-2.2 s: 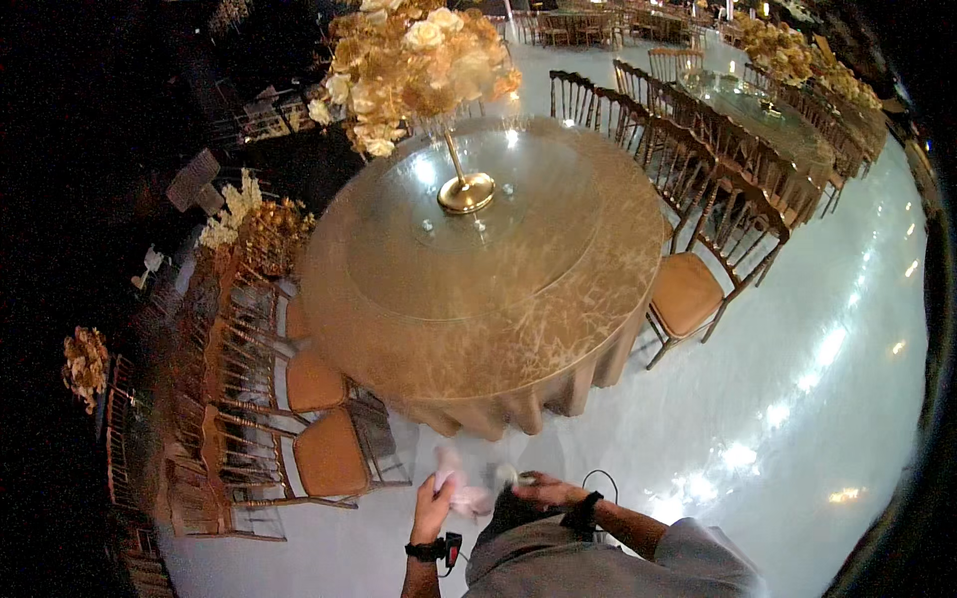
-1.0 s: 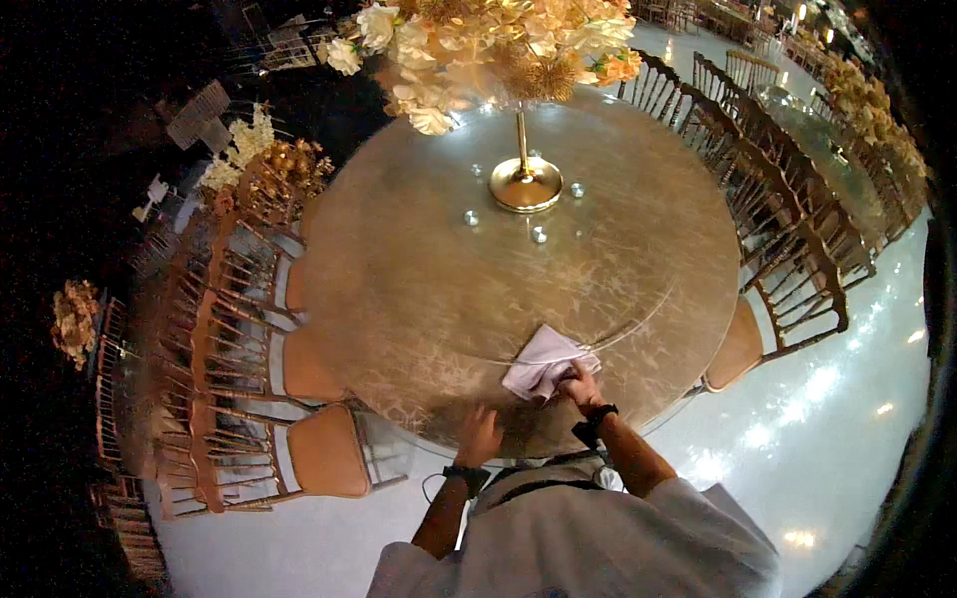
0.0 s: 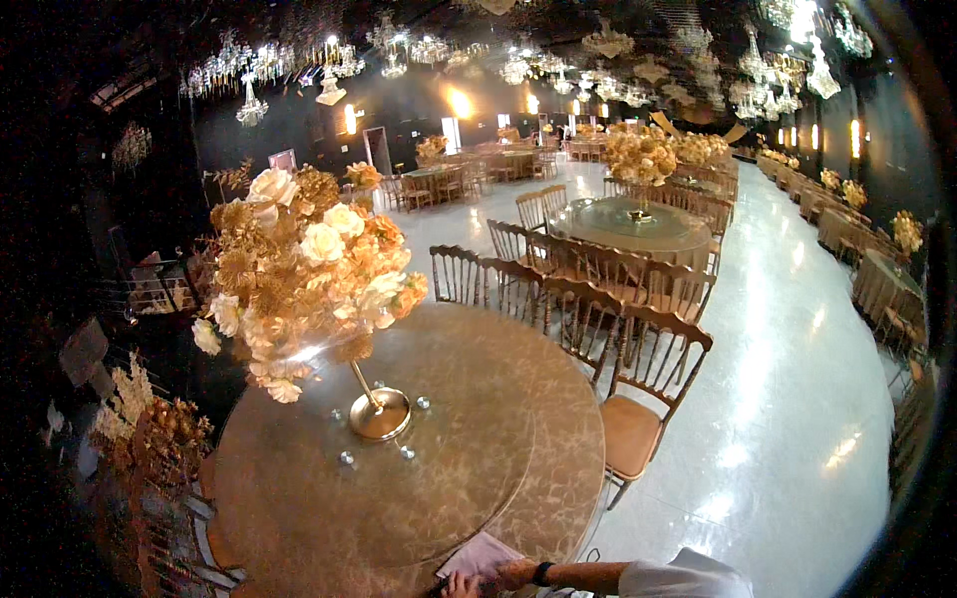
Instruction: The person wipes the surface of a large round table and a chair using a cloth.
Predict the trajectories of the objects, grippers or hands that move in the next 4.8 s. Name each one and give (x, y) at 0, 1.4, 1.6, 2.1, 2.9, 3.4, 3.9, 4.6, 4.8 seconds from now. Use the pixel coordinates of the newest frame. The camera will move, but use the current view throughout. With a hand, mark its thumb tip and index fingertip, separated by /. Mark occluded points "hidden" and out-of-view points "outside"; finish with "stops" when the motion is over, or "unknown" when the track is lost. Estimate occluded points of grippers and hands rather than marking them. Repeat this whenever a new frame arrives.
pale pink cloth: (481, 561) (497, 569) (496, 568) (496, 568) (496, 573) (480, 560) (477, 552) (460, 541) (455, 538)
left hand: (477, 594)/(474, 577) (515, 594)/(506, 590) (528, 593)/(509, 586) (510, 587)/(497, 583) (481, 589)/(457, 586) (503, 591)/(479, 570) (495, 586)/(470, 565) (483, 578)/(460, 562) (477, 568)/(453, 558)
right hand: (499, 578)/(485, 569) (541, 558)/(535, 557) (533, 553)/(533, 551) (510, 546)/(517, 549) (525, 553)/(523, 542) (518, 571)/(501, 553) (521, 585)/(501, 564) (491, 571)/(481, 548) (484, 570)/(475, 546)

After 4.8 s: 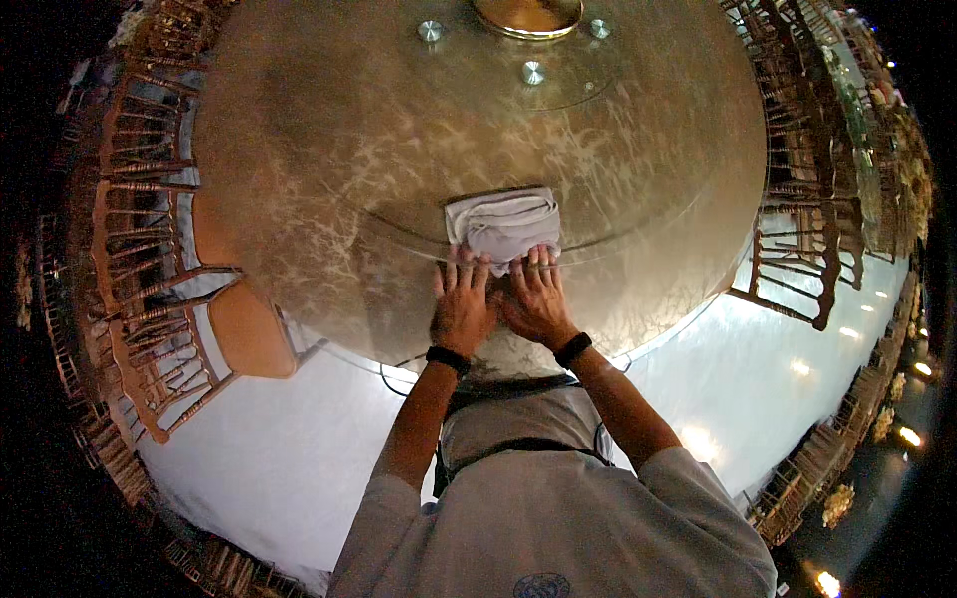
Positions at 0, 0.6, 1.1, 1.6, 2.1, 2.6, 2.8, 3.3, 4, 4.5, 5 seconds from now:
pale pink cloth: (504, 227) (512, 234) (512, 232) (517, 231) (531, 224) (613, 203) (639, 216) (627, 212) (516, 240) (385, 259) (631, 278)
left hand: (499, 290)/(482, 255) (536, 330)/(542, 298) (468, 267)/(454, 249) (504, 291)/(485, 267) (527, 293)/(520, 275) (622, 265)/(619, 258) (641, 278)/(638, 275) (512, 346)/(511, 342) (411, 381)/(415, 378) (365, 382)/(369, 375) (398, 362)/(401, 365)
right hand: (504, 296)/(519, 258) (546, 338)/(556, 296) (503, 323)/(502, 287) (544, 288)/(565, 265) (541, 272)/(550, 271) (643, 241)/(645, 248) (668, 256)/(676, 256) (621, 247)/(624, 246) (491, 280)/(500, 278) (408, 289)/(410, 281) (632, 308)/(638, 312)

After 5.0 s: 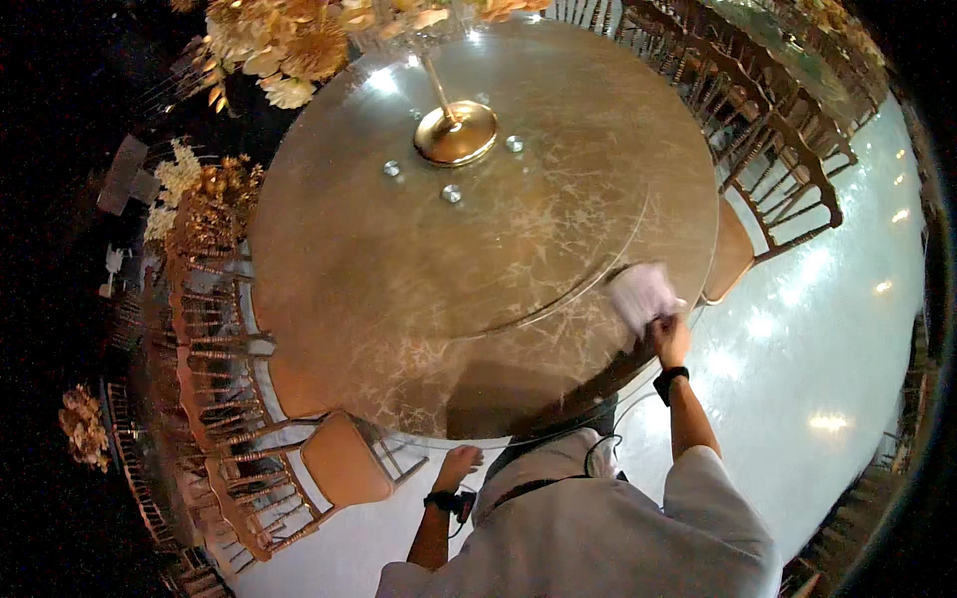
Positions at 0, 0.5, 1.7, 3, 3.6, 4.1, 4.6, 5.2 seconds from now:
pale pink cloth: (643, 298) (597, 273) (557, 363) (426, 347) (515, 374) (567, 364) (570, 361) (574, 358)
round glass turntable: (461, 179) (461, 179) (461, 179) (461, 179) (461, 179) (445, 182) (441, 184) (460, 179)
left hand: (475, 447)/(480, 452) (468, 471)/(471, 473) (449, 446)/(463, 462) (455, 445)/(470, 459) (454, 422)/(456, 435) (446, 331)/(442, 332) (428, 336)/(428, 340) (434, 332)/(437, 331)
right hand: (655, 320)/(664, 321) (595, 300)/(602, 302) (591, 373)/(593, 355) (451, 375)/(449, 365) (547, 381)/(537, 365) (605, 374)/(609, 366) (609, 368)/(601, 349) (600, 372)/(603, 347)

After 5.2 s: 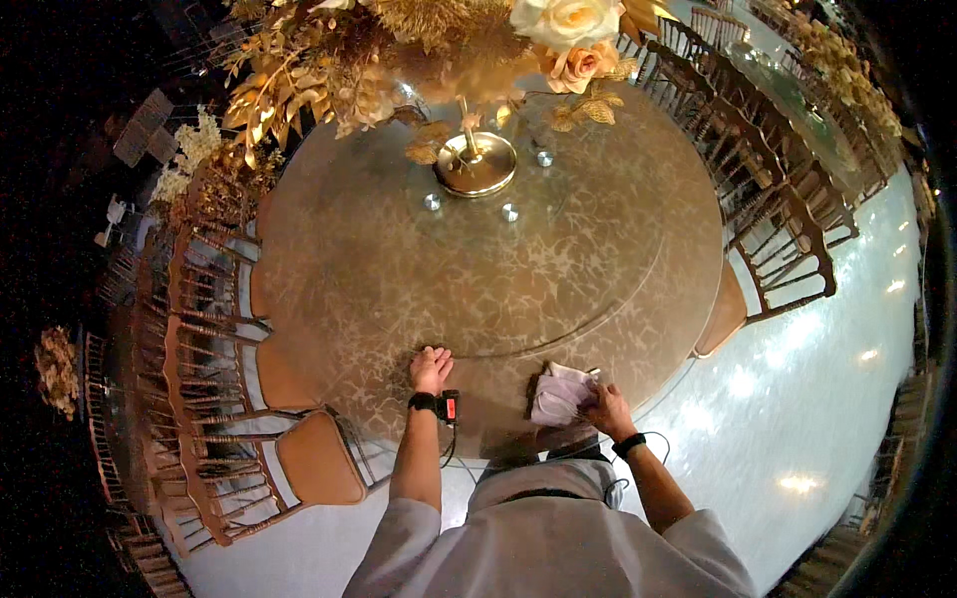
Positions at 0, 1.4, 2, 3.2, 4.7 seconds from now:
pale pink cloth: (562, 393) (561, 394) (550, 392) (518, 385) (528, 373)
left hand: (429, 350)/(432, 349) (436, 354)/(439, 352) (488, 392)/(485, 387) (482, 428)/(474, 413) (464, 368)/(471, 368)
right hand: (586, 410)/(591, 386) (588, 408)/(593, 386) (574, 410)/(578, 387) (538, 412)/(537, 389) (545, 400)/(546, 388)

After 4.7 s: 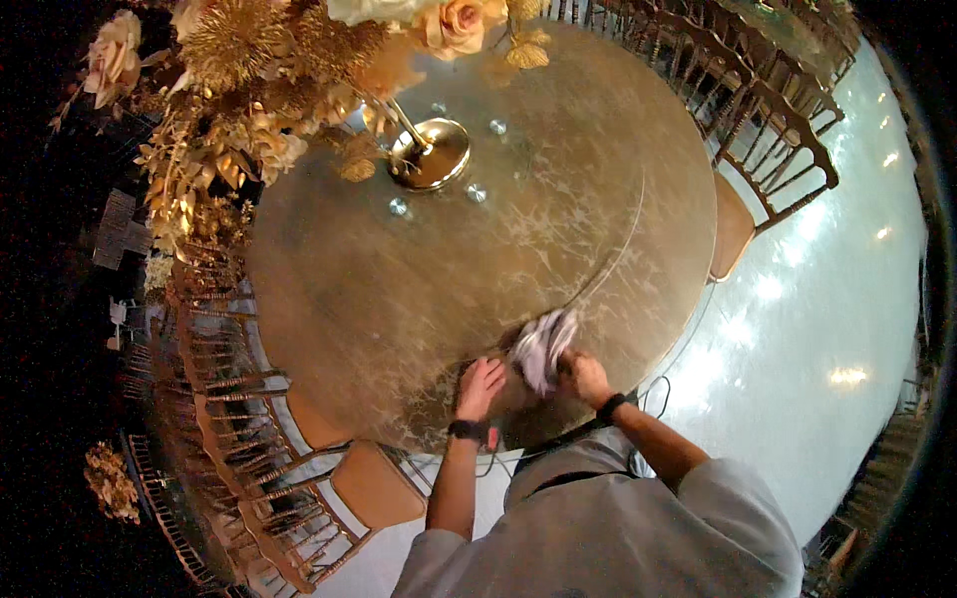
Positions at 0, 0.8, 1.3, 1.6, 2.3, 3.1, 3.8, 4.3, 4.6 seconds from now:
pale pink cloth: (544, 348) (539, 385) (542, 383) (542, 381) (551, 378) (586, 374) (661, 281) (602, 351) (600, 357)
round glass turntable: (449, 197) (433, 195) (438, 193) (440, 193) (448, 174) stops
left hand: (479, 361)/(487, 359) (402, 356)/(410, 354) (430, 351)/(442, 350) (425, 358)/(433, 352) (529, 392)/(520, 387) (573, 395)/(556, 386) (653, 305)/(639, 293) (591, 383)/(578, 377) (586, 394)/(564, 393)
right hand: (568, 371)/(567, 358) (588, 396)/(587, 379) (590, 393)/(588, 373) (589, 394)/(587, 370) (590, 393)/(590, 368) (625, 376)/(619, 349) (683, 292)/(677, 258) (630, 351)/(612, 330) (630, 358)/(622, 329)

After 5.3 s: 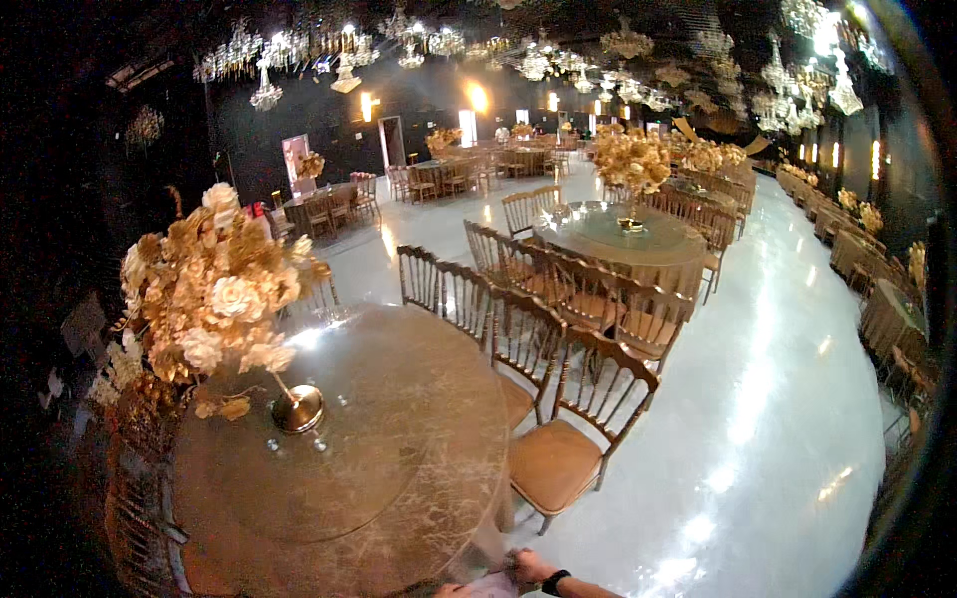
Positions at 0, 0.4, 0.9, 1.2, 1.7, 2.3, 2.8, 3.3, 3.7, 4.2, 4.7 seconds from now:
pale pink cloth: (490, 586) (595, 573) (623, 561) (672, 512) (685, 482) (701, 460) (736, 444) (742, 402) (737, 381) (741, 354) (729, 352)
left hand: (478, 586)/(468, 578) (554, 575)/(553, 573) (600, 540)/(595, 542) (634, 508)/(629, 507) (651, 484)/(649, 483) (665, 468)/(659, 470) (715, 433)/(709, 436) (724, 394)/(716, 395) (687, 424)/(686, 426) (718, 369)/(713, 373) (726, 361)/(725, 362)
right hand: (508, 575)/(504, 557) (641, 557)/(640, 556) (681, 546)/(666, 549) (715, 496)/(707, 499) (725, 466)/(716, 475) (727, 450)/(725, 450) (765, 445)/(760, 449) (766, 400)/(765, 403) (750, 371)/(747, 369) (745, 352)/(742, 348) (741, 347)/(737, 346)

